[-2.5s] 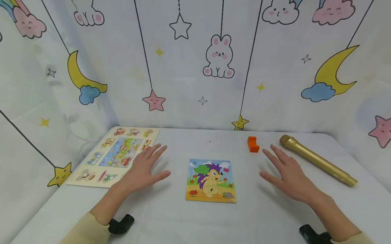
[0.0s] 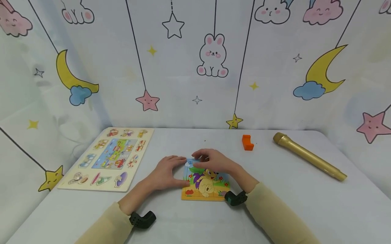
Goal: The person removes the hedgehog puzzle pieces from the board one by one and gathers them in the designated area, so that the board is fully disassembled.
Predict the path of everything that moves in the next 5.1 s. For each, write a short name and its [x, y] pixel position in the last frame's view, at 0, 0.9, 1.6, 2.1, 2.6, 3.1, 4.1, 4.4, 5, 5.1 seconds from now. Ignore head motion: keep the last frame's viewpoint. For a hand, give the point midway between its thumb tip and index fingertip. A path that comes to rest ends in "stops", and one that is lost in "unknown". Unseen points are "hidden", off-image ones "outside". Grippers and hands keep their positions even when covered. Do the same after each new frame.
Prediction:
blue sky and leaf corner puzzle piece: [193, 165] [194, 166] [194, 164] [193, 163] [202, 152] [221, 154] [240, 163] stops
right hand: [194, 162] [193, 168] [192, 167] [193, 163] [202, 152] [222, 152] [239, 161] [239, 163] stops

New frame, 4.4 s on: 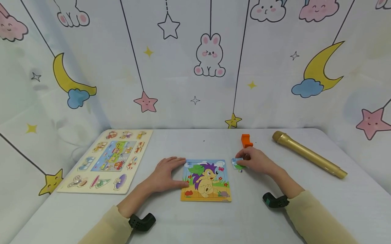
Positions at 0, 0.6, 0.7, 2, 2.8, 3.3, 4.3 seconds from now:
right hand: [239, 162] [238, 165] [238, 165] [231, 155] [205, 165] [205, 169] [205, 165]

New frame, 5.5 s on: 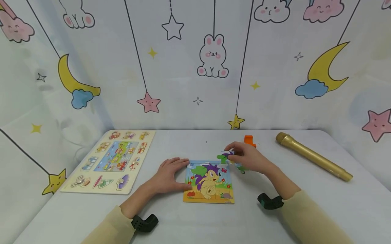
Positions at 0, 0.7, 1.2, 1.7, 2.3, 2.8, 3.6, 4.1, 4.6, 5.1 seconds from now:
purple spikes and leaf puzzle piece: [226, 157] [250, 163] [257, 164] [256, 165] [255, 166] [255, 166] [257, 166] stops
right hand: [228, 156] [251, 161] [258, 163] [258, 165] [257, 165] [256, 162] [224, 163] [219, 171] stops

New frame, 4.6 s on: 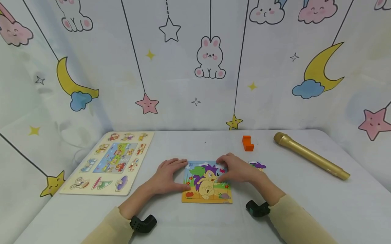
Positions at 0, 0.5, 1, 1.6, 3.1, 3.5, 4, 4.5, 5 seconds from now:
cloud and butterfly corner puzzle piece: [221, 169] [221, 168] [221, 167] [220, 164] [267, 158] [272, 162] [272, 165] stops
right hand: [218, 173] [218, 172] [217, 171] [217, 167] [265, 156] [270, 159] [269, 163] stops

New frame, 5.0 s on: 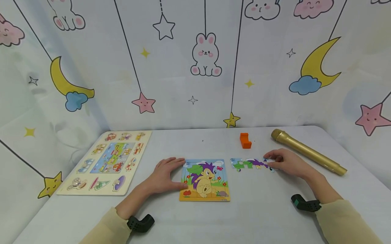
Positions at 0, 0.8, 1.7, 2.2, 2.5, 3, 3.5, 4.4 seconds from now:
right hand: [267, 163] [267, 163] [271, 163] [271, 161] [261, 159] [223, 161] [197, 171] [193, 178]

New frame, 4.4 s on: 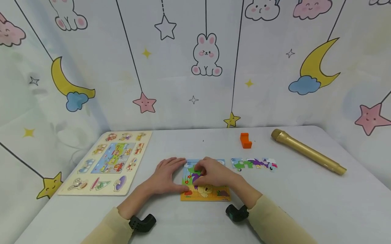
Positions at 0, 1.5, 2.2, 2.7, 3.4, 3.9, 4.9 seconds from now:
red flowers and purple spikes puzzle piece: [192, 178] [192, 177] [193, 172] [212, 166] [241, 178] stops
right hand: [194, 178] [194, 174] [196, 168] [214, 162] [243, 173] [244, 173] [245, 176]

